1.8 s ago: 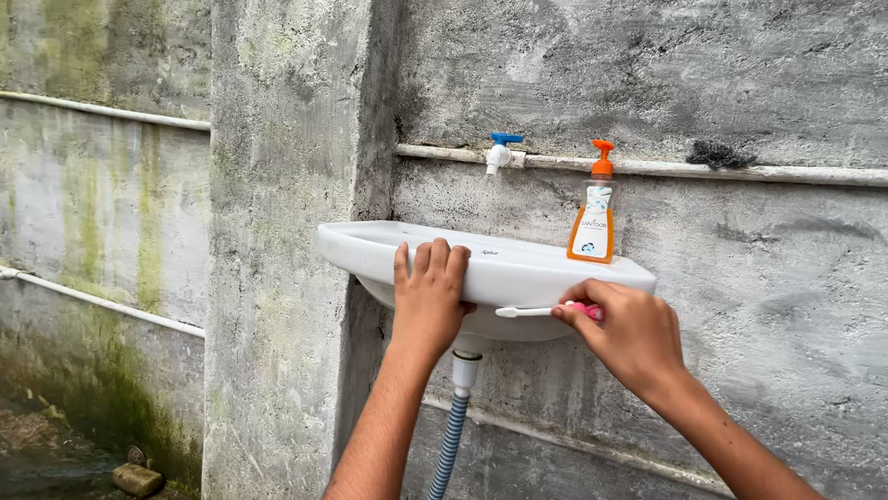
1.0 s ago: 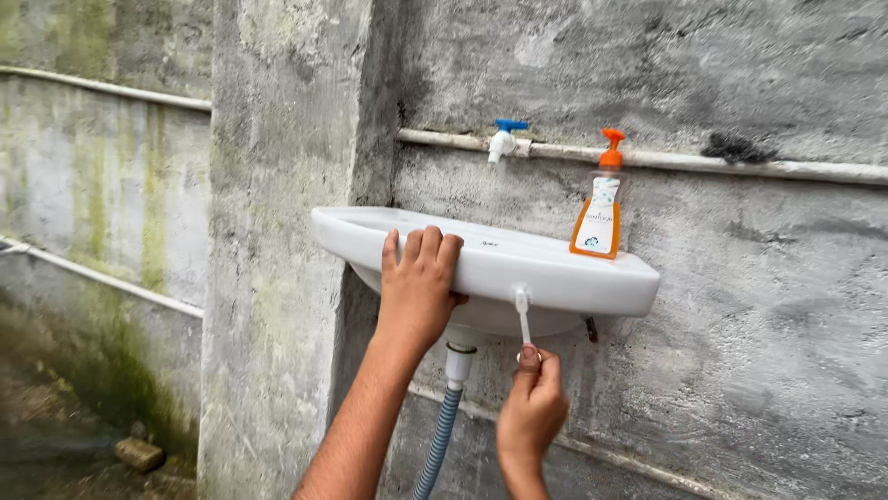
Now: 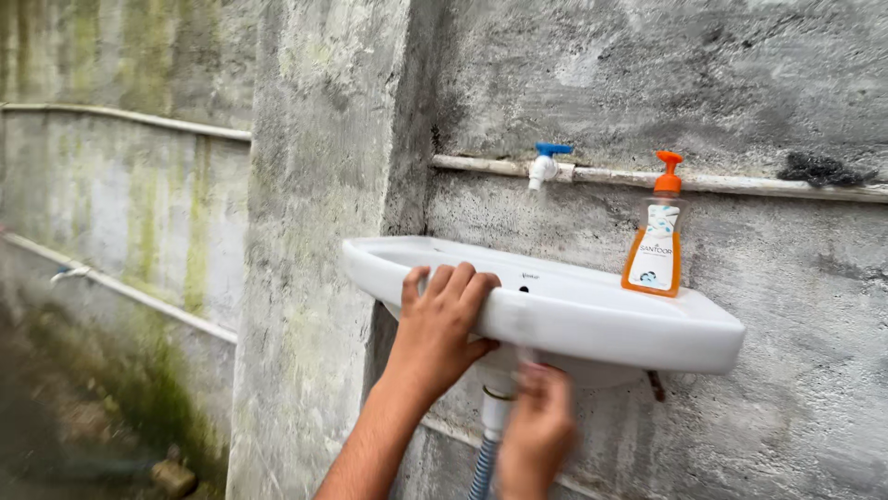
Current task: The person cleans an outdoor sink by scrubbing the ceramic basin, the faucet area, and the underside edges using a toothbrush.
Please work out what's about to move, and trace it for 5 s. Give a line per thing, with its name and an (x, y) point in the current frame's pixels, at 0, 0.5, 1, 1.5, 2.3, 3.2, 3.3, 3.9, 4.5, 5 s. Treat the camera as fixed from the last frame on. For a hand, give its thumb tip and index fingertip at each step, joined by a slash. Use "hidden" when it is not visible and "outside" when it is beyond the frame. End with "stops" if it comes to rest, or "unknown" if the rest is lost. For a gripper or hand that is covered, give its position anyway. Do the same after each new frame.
white and pink toothbrush: (529, 356) (603, 382) (544, 381) (533, 393) (516, 365) (466, 377) (520, 400) (481, 363) (506, 347) (532, 365)
left hand: (488, 346)/(486, 285) (464, 349)/(461, 285) (453, 342)/(456, 285) (458, 348)/(465, 290) (457, 348)/(471, 291) (403, 324)/(398, 270) stops
right hand: (532, 369)/(528, 371) (586, 403)/(576, 408) (538, 399)/(539, 403) (540, 421)/(539, 424) (525, 377)/(555, 369) (481, 408)/(488, 413) (515, 431)/(519, 430) (492, 391)/(496, 394) (494, 369)/(495, 375) (534, 384)/(536, 390)

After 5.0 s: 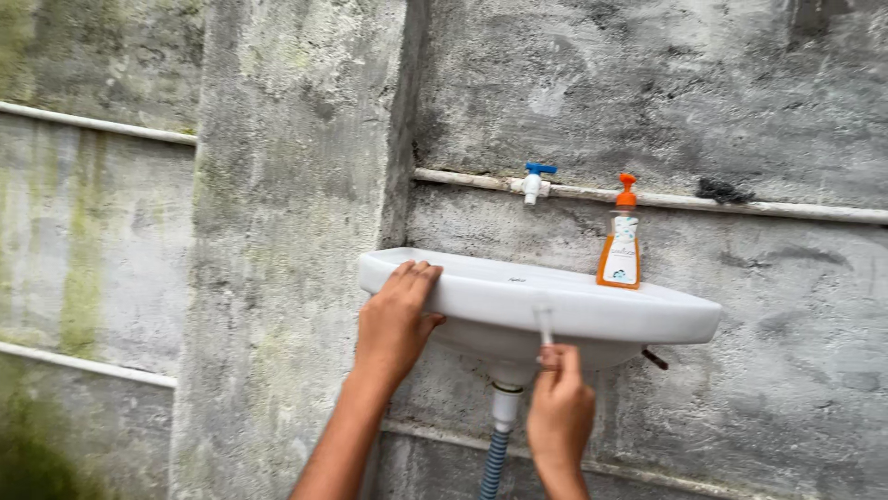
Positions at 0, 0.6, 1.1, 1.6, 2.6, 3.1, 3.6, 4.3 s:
white and pink toothbrush: (547, 337) (538, 322) (547, 314) (495, 318) (490, 345) (469, 314) (478, 328) (449, 304)
left hand: (439, 320)/(433, 270) (453, 315)/(431, 258) (456, 295)/(443, 241) (438, 297)/(436, 246) (411, 299)/(407, 253) (367, 281)/(387, 229) (347, 291)/(369, 244) (353, 292)/(376, 247)
right hand: (556, 351)/(548, 358) (545, 331)/(542, 343) (551, 337)/(553, 318) (501, 344)/(500, 326) (471, 354)/(486, 344) (477, 336)/(490, 326) (475, 340)/(488, 332) (447, 320)/(456, 309)

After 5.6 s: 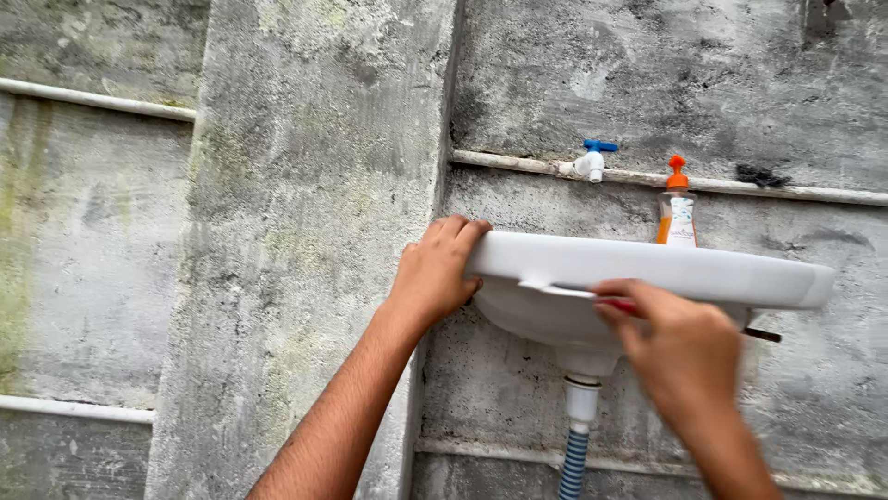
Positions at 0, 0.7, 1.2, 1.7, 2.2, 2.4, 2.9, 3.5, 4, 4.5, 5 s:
white and pink toothbrush: (583, 294) (583, 295) (571, 289) (545, 306) (581, 312) (557, 311) (633, 332) (533, 342) (553, 344) (524, 332) (506, 311)
left hand: (473, 282)/(484, 227) (477, 277)/(486, 224) (480, 277)/(486, 226) (473, 277)/(478, 223) (470, 282)/(473, 227) (469, 280)/(473, 226) (490, 284)/(507, 217) (477, 280)/(502, 225) (465, 271)/(496, 221) (414, 265)/(451, 215) (425, 272)/(453, 208)
right hand: (598, 311)/(597, 293) (599, 304)/(610, 294) (581, 303)/(596, 297) (553, 320)/(558, 328) (589, 334)/(586, 336) (563, 333)/(564, 339) (638, 355)/(631, 358) (561, 358)/(568, 369) (556, 363)/(560, 372) (528, 345)/(534, 347) (515, 327)/(531, 327)

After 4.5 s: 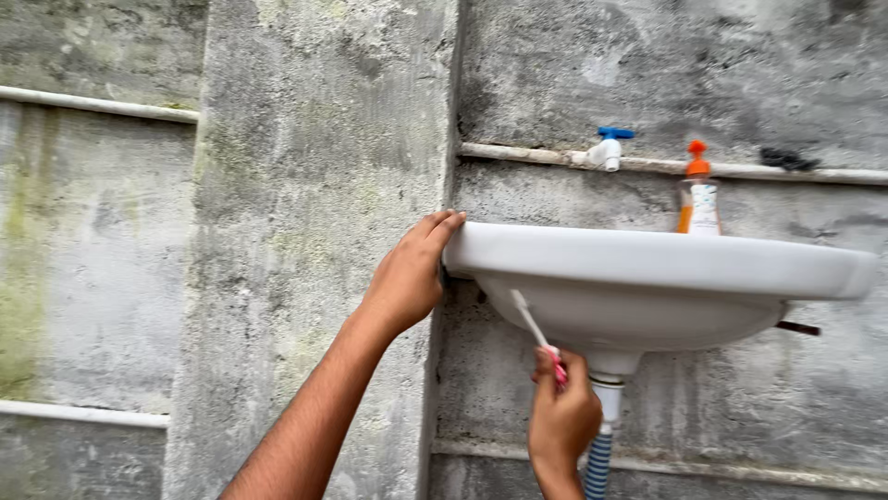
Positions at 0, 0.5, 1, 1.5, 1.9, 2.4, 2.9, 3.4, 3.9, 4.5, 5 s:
white and pink toothbrush: (540, 337) (520, 314) (478, 307) (483, 293) (471, 297) (435, 302) (509, 296) (683, 313) (590, 321) (638, 300) (725, 285)
left hand: (421, 268)/(460, 214) (434, 274)/(462, 207) (449, 264)/(464, 223) (437, 284)/(463, 236) (405, 301)/(427, 237) (422, 299)/(430, 241) (429, 309)/(438, 230) (466, 309)/(477, 217) (480, 318)/(507, 225) (502, 317)/(554, 242) (498, 312)/(553, 243)
right hand: (544, 351)/(550, 353) (530, 331)/(546, 332) (491, 316)/(509, 329) (488, 306)/(502, 318) (479, 304)/(486, 311) (451, 317)/(456, 322) (508, 316)/(508, 317) (656, 346)/(647, 331) (610, 337)/(606, 335) (669, 313)/(684, 313) (757, 287)/(770, 271)

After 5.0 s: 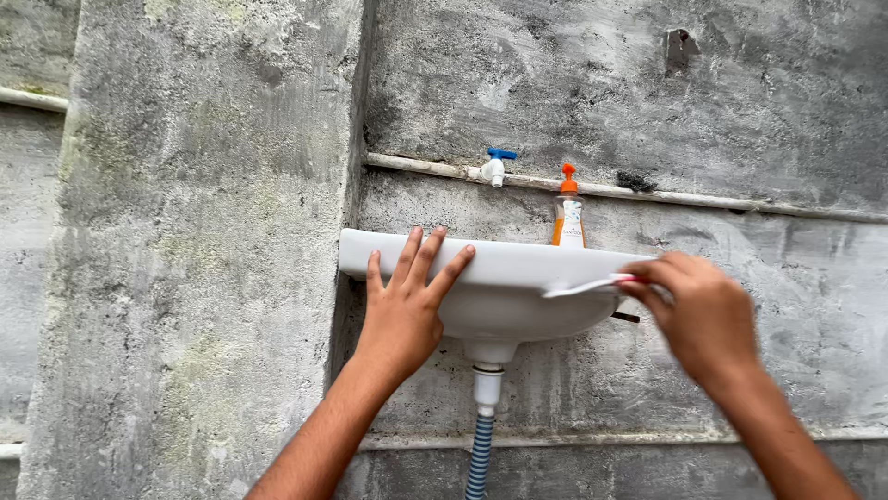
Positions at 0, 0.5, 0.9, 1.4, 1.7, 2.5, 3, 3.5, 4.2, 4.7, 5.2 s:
white and pink toothbrush: (594, 285) (560, 281) (575, 286) (475, 280) (486, 277) (444, 264) (547, 265) (570, 279) (495, 348) (496, 352) (376, 322)
left hand: (422, 309)/(469, 250) (423, 319)/(465, 252) (423, 321)/(459, 252) (390, 323)/(409, 251) (377, 315)/(390, 247) (383, 321)/(376, 249) (396, 320)/(424, 250) (425, 332)/(465, 269) (426, 327)/(473, 269) (424, 327)/(473, 271) (381, 323)/(398, 333)
right hand: (614, 286)/(623, 275) (578, 277)/(588, 272) (586, 281)/(599, 277) (495, 274)/(506, 268) (503, 265)/(514, 261) (458, 251)/(472, 244) (568, 257)/(576, 245) (596, 280)/(606, 273) (511, 361)/(517, 354) (509, 364)/(509, 373) (385, 356)/(388, 348)

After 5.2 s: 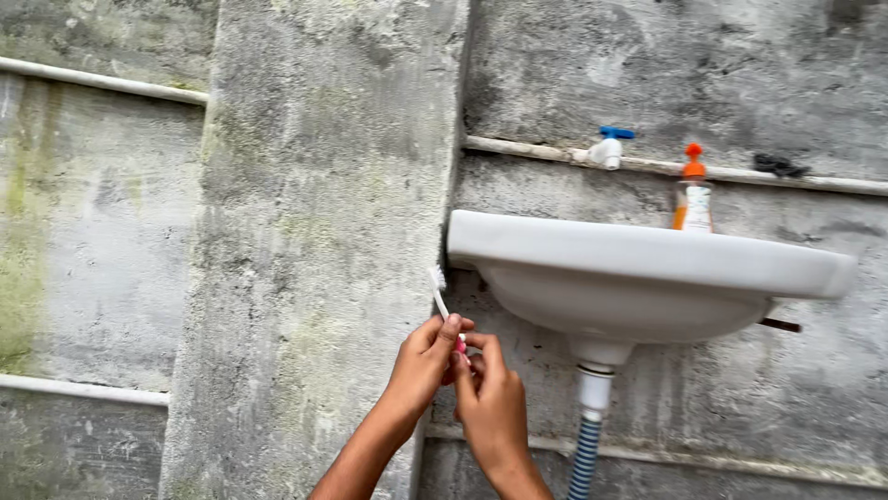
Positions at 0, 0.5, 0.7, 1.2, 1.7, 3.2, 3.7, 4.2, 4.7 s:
white and pink toothbrush: (448, 318) (415, 293) (423, 293) (438, 303) (447, 297) (471, 279) (462, 268) (454, 267) (472, 263)
left hand: (453, 319)/(470, 330) (418, 304)/(422, 301) (422, 306)/(430, 299) (438, 313)/(446, 309) (446, 305)/(458, 304) (460, 287)/(470, 303) (450, 272)/(460, 283) (449, 270)/(455, 290) (470, 268)/(479, 281)
right hand: (457, 355)/(460, 346) (466, 267)/(479, 237) (460, 270)/(479, 221) (478, 277)/(475, 217) (490, 276)/(487, 215) (486, 294)/(483, 230) (485, 287)/(481, 225) (485, 289)/(501, 236) (463, 285)/(484, 234)

